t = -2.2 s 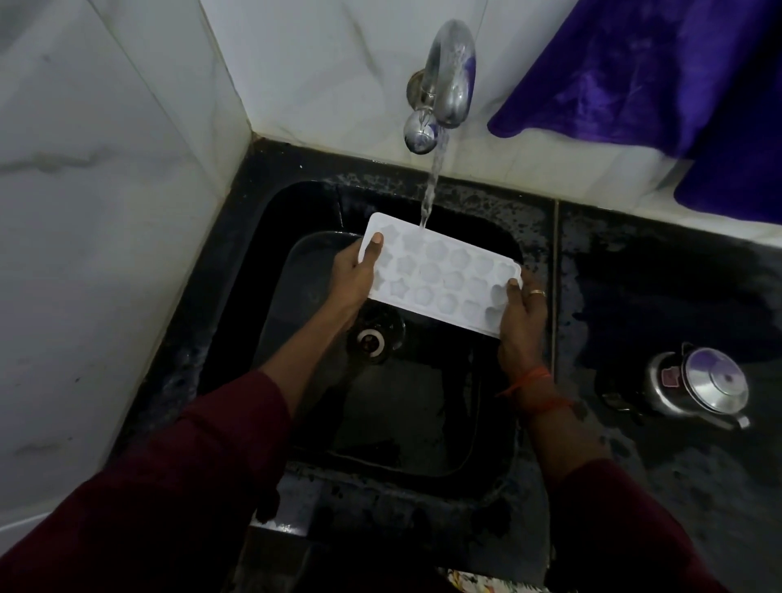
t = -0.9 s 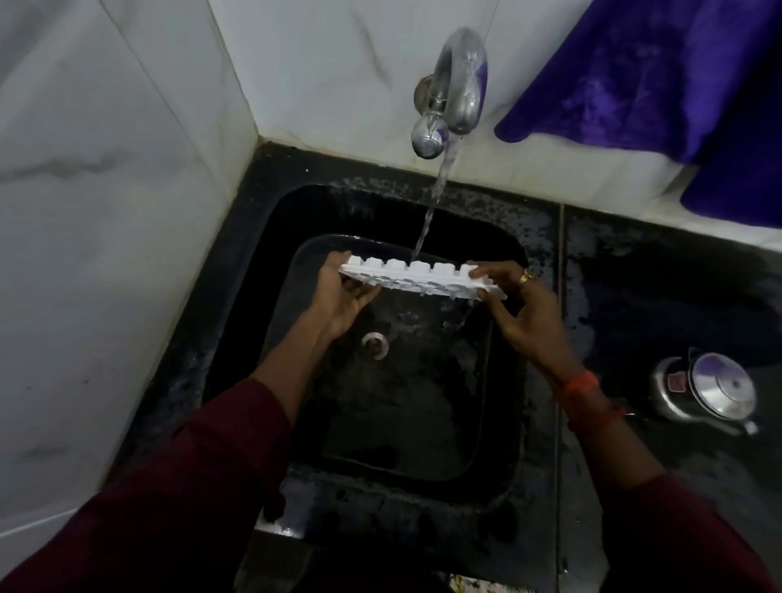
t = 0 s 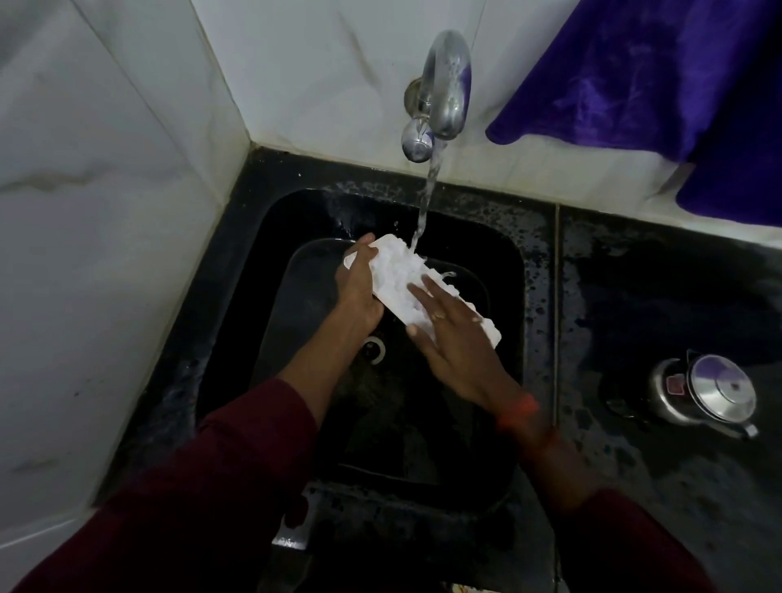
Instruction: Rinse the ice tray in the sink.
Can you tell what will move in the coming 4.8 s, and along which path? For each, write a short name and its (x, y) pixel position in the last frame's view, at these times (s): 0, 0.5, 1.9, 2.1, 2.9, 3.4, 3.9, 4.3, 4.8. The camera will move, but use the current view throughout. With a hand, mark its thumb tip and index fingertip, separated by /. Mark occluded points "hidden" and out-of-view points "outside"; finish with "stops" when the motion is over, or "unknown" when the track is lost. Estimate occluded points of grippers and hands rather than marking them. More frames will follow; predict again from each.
white ice tray: (415, 290) (377, 296) (369, 312) (372, 312) (390, 329) (410, 363) (469, 390) (560, 426) (496, 371)
left hand: (382, 250)/(380, 242) (341, 248)/(338, 246) (324, 267)/(320, 257) (328, 269)/(322, 255) (330, 278)/(342, 274) (326, 295)/(357, 322) (391, 362)/(391, 337) (471, 402)/(470, 369) (403, 358)/(397, 341)
right hand: (411, 325)/(412, 284) (416, 293)/(422, 268) (421, 132)/(410, 147) (432, 137)/(408, 157) (466, 340)/(452, 354) (490, 389)/(484, 377) (547, 458)/(544, 431) (655, 491)/(677, 458) (616, 418)/(622, 406)

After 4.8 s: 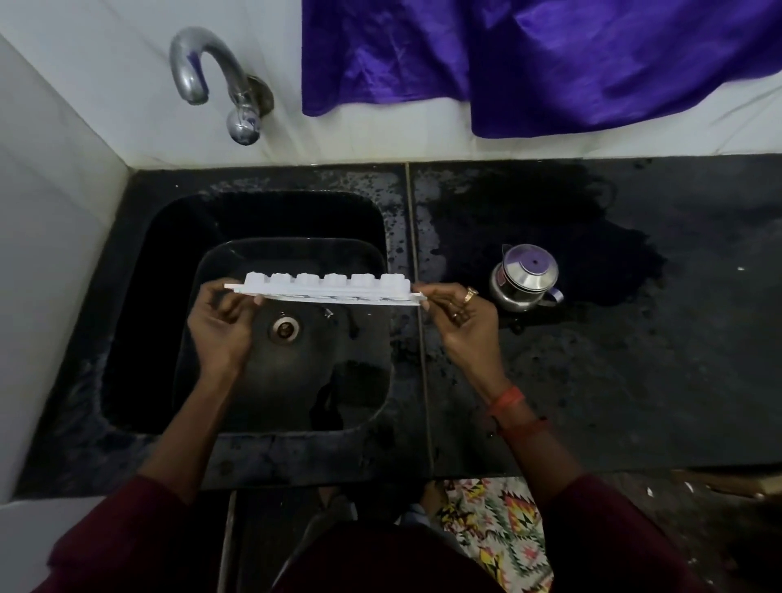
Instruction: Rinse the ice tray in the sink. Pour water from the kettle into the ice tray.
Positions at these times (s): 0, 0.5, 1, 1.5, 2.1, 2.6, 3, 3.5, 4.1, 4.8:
white ice tray: (325, 289) (400, 318) (481, 362) (504, 354) stops
small steel kettle: (524, 278) (524, 278) (524, 278) (524, 278) (526, 277) (545, 268) (609, 310) (629, 346) stops
left hand: (260, 302)/(241, 285) (327, 331)/(318, 310) (405, 359)/(404, 344) (434, 354)/(432, 342) (428, 348)/(431, 340) (430, 349)/(432, 342) (429, 352)/(432, 344) (429, 354)/(431, 346) stops
right hand: (426, 302)/(420, 288) (484, 331)/(482, 299) (565, 374)/(559, 346) (590, 357)/(587, 341) (559, 279)/(554, 306) (582, 281)/(566, 297) (656, 310)/(644, 329) (669, 336)/(668, 353) (652, 330)/(664, 345) (642, 326)/(658, 338)

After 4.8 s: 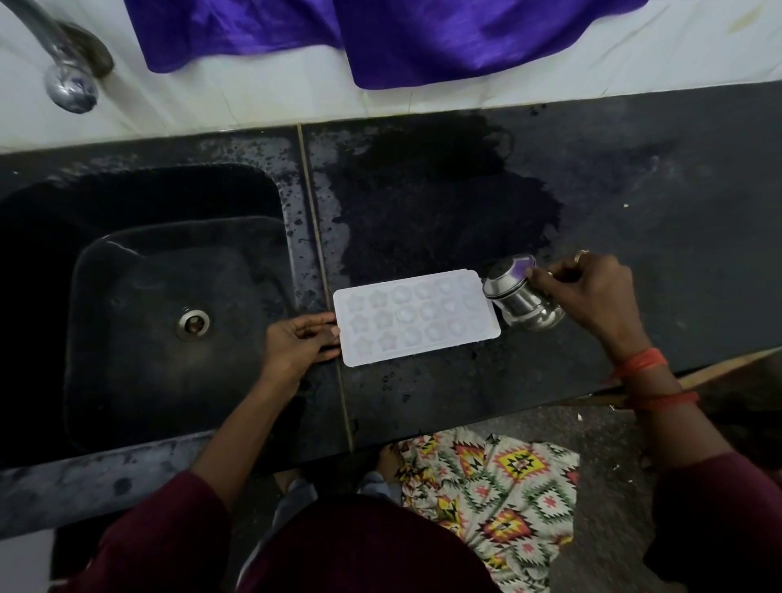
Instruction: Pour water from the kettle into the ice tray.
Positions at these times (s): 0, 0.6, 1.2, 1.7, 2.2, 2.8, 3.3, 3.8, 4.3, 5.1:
small steel kettle: (522, 293) (517, 291) (518, 291) (517, 291) (514, 289) (517, 295) (524, 310) stops
right hand: (528, 270)/(543, 280) (525, 269)/(535, 278) (523, 271)/(536, 280) (519, 268)/(530, 276) (516, 267)/(526, 274) (534, 280)/(544, 292) (533, 291)/(548, 299) (527, 291)/(540, 300) (522, 287)/(537, 297) (515, 288)/(529, 297)

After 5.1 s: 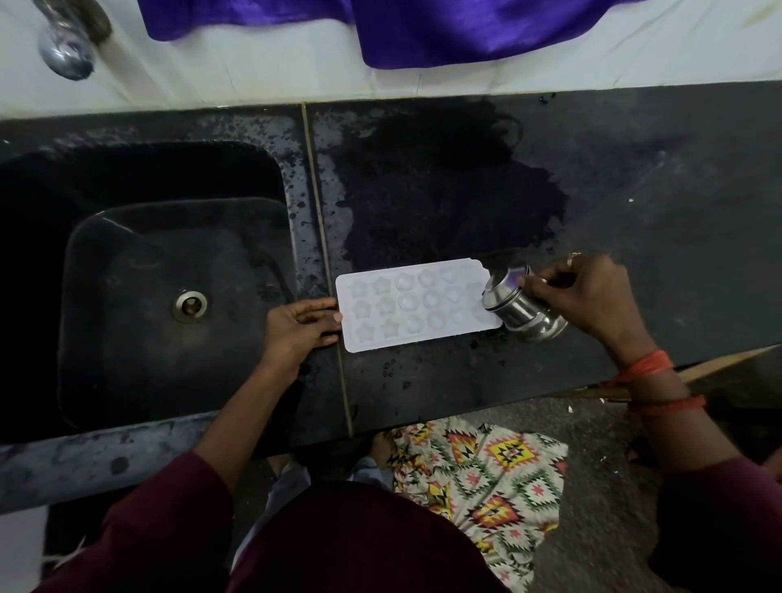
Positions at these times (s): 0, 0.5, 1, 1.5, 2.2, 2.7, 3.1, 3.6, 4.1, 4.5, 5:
small steel kettle: (523, 303) (529, 318) (529, 327) (529, 327) (505, 327) (501, 326) (503, 327) (510, 311) (503, 307) stops
right hand: (521, 279)/(535, 288) (537, 301)/(548, 311) (527, 303)/(542, 311) (528, 306)/(542, 314) (511, 312)/(524, 319) (503, 310)/(516, 318) (504, 311)/(518, 318) (523, 297)/(532, 305) (511, 288)/(521, 294) (506, 284)/(519, 292) (504, 282)/(518, 290)

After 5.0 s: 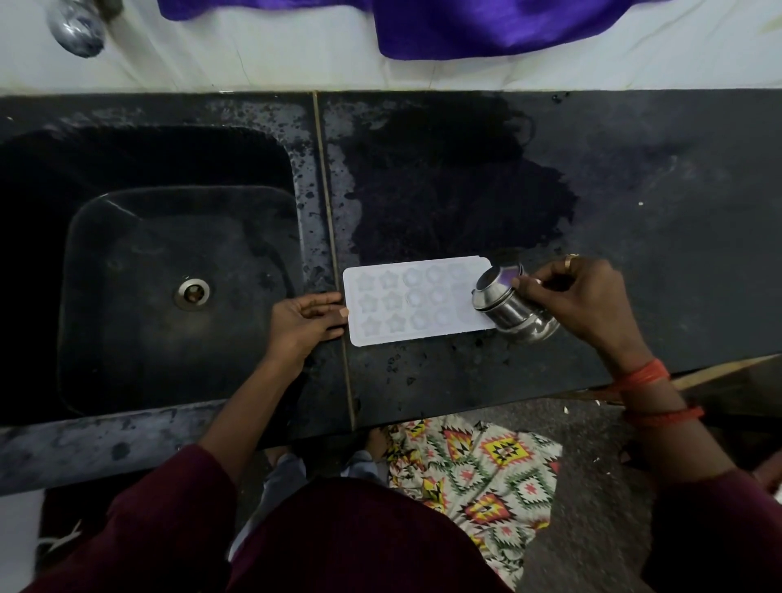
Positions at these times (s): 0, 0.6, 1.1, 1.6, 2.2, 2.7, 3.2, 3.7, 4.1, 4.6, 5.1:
small steel kettle: (513, 303) (511, 301) (512, 279) (506, 277) (505, 278) (505, 279) (503, 277) (481, 275) (476, 279) (479, 276) (479, 274)
right hand: (515, 281)/(528, 289) (510, 280)/(525, 287) (525, 262)/(532, 270) (514, 252)/(519, 260) (504, 248)/(515, 257) (508, 250)/(517, 259) (503, 248)/(516, 256) (487, 251)/(497, 259) (472, 245)/(487, 258) (473, 244)/(490, 253) (473, 239)/(489, 249)

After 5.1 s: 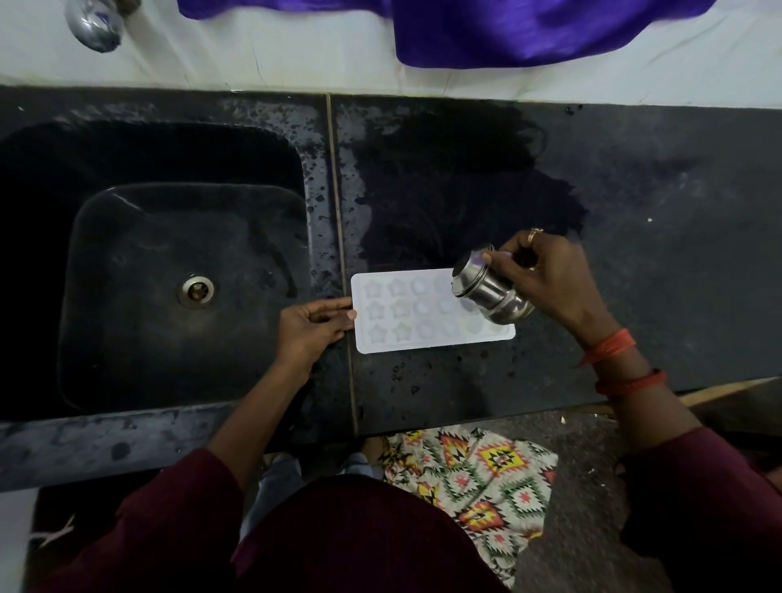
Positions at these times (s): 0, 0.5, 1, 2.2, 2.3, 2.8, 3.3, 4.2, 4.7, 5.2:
small steel kettle: (490, 287) (490, 288) (496, 306) (492, 307) (491, 307) (488, 305) (491, 310) (485, 326) stops
right hand: (485, 252)/(501, 262) (487, 254)/(502, 265) (497, 278)/(510, 290) (490, 281)/(507, 292) (488, 280)/(506, 293) (486, 284)/(503, 293) (497, 293)/(512, 301) (476, 317)/(501, 324) (482, 316)/(506, 323) (483, 313)/(507, 321)

